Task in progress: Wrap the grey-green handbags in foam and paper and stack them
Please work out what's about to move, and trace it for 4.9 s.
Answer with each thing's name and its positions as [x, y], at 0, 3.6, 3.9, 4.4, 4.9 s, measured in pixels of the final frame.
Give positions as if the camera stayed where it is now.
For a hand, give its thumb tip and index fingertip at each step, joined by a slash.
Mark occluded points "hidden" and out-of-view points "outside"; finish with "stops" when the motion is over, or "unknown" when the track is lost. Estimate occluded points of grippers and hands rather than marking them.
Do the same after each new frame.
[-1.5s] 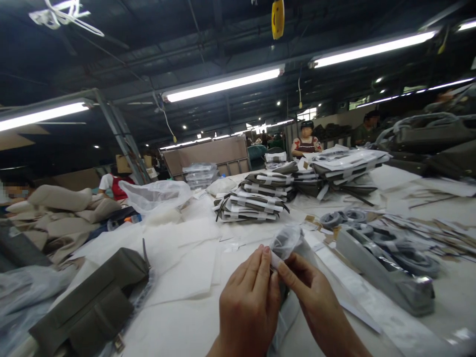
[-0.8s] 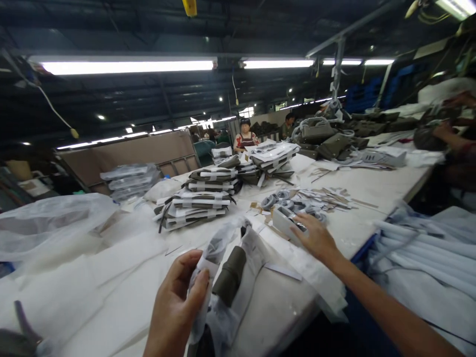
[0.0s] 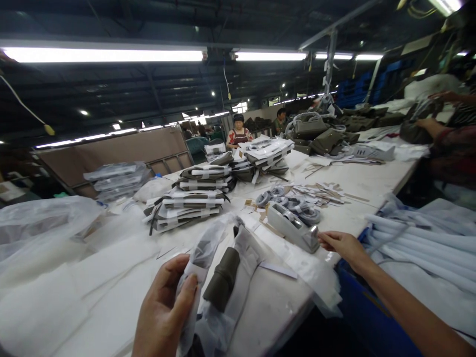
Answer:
wrapped grey-green handbag with coiled strap: [221, 288] [228, 279] [228, 302] [209, 311] [203, 289]
brown hang tag with barcode and string: hidden [292, 190] [275, 245] [266, 309] [258, 306]
left hand: [195, 269]/[187, 260] [197, 269]/[192, 250] [211, 296]/[198, 266] [237, 328]/[243, 329] [173, 318]/[170, 301]
right hand: [317, 232]/[317, 237] [295, 192]/[294, 195] [281, 250]/[276, 248] [270, 312]/[268, 312] [261, 315]/[258, 302]

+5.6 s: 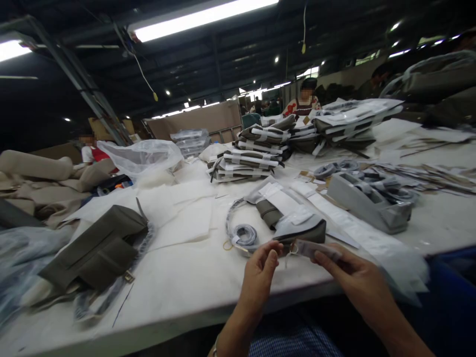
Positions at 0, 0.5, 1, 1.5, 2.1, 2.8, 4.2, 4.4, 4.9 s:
wrapped grey-green handbag with coiled strap: [286, 214] [286, 214] [286, 214] [286, 214] [286, 214] [294, 213] [300, 220] stops
brown hang tag with barcode and string: [314, 250] [317, 256] [314, 261] [298, 281] [292, 284] [302, 311] [281, 277] [285, 260] [283, 254]
left hand: [277, 253]/[280, 247] [282, 256]/[285, 258] [298, 267]/[297, 272] [298, 281]/[305, 286] [287, 265]/[288, 271] [274, 241]/[274, 243] [287, 248]/[288, 237] [290, 252]/[289, 238] [286, 248]/[283, 232]
right hand: [315, 255]/[312, 249] [318, 262]/[315, 259] [318, 264]/[318, 266] [302, 291]/[296, 253] [294, 283]/[285, 287] [275, 255]/[274, 268] [290, 277]/[283, 263] [294, 269]/[285, 264] [294, 261]/[289, 258]

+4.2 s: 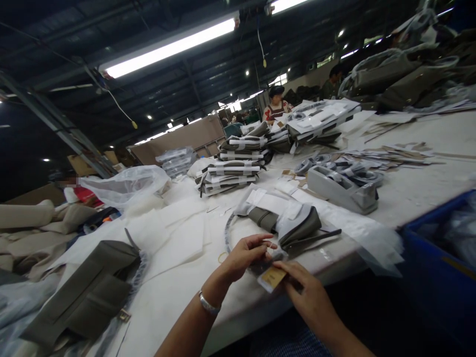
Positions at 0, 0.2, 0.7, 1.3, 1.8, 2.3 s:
brown hang tag with barcode and string: [272, 278] [274, 260] [271, 254] [251, 252] [299, 288] [283, 295]
left hand: [271, 248]/[274, 237] [275, 251]/[275, 237] [271, 248]/[269, 233] [255, 252]/[255, 239] [318, 309]/[329, 307] [244, 281]/[248, 274]
right hand: [280, 276]/[273, 264] [281, 267]/[274, 264] [281, 259]/[278, 258] [281, 259]/[270, 247] [284, 260]/[272, 246] [299, 228]/[302, 216]

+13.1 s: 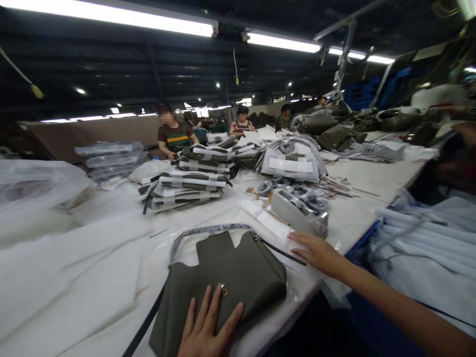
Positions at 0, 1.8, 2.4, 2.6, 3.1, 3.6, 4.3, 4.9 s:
grey-green handbag with gold clasp: [219, 288] [227, 284] [223, 288] [226, 288] [228, 300] [234, 315] [235, 304] [235, 304]
thin white wrapping sheet: hidden [231, 199] [221, 278] [224, 279] [222, 293] [223, 314] [230, 300] [228, 303]
left hand: [227, 325]/[240, 305] [236, 312]/[239, 301] [230, 335]/[238, 308] [228, 337]/[240, 306] [240, 347]/[248, 322] outside [228, 340]/[219, 295] [232, 341]/[230, 304]
right hand: [294, 249]/[288, 239] [231, 178]/[235, 173] [232, 316]/[216, 301] [232, 304]/[214, 278] [230, 318]/[211, 293] outside/[204, 328] [243, 327]/[226, 298] [251, 323]/[237, 317]

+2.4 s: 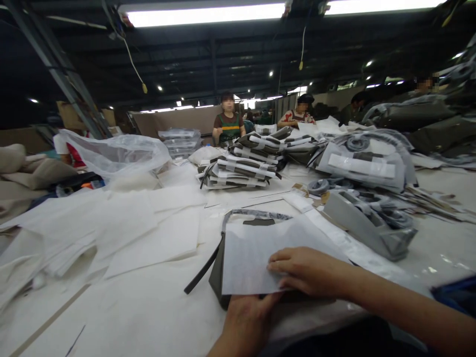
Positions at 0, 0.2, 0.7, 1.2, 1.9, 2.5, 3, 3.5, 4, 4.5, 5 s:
grey-green handbag with gold clasp: [268, 266] [269, 267] [270, 278] [276, 292] [275, 285] [275, 285] [275, 285] [275, 285] [275, 285] [273, 281] [274, 291]
thin white wrapping sheet: [271, 255] [273, 257] [272, 268] [272, 284] [280, 275] [277, 278] [277, 276] [277, 273] [269, 252] [268, 252] [270, 264]
left hand: [274, 305]/[285, 286] [271, 305]/[288, 285] [285, 317]/[296, 301] [284, 343]/[296, 328] [277, 305]/[271, 266] [280, 308]/[279, 279] [280, 308]/[279, 280] [279, 320]/[277, 283] [253, 262]/[255, 253] [261, 247]/[251, 252] [259, 256]/[251, 253]
right hand: [281, 289]/[266, 272] [280, 280]/[263, 253] [279, 289]/[260, 264] [279, 323]/[256, 287] [293, 302]/[275, 273] [299, 303]/[284, 292] [299, 298]/[280, 286] [307, 309]/[282, 281] [295, 271]/[281, 242] [283, 249]/[286, 248] [276, 245]/[285, 253]

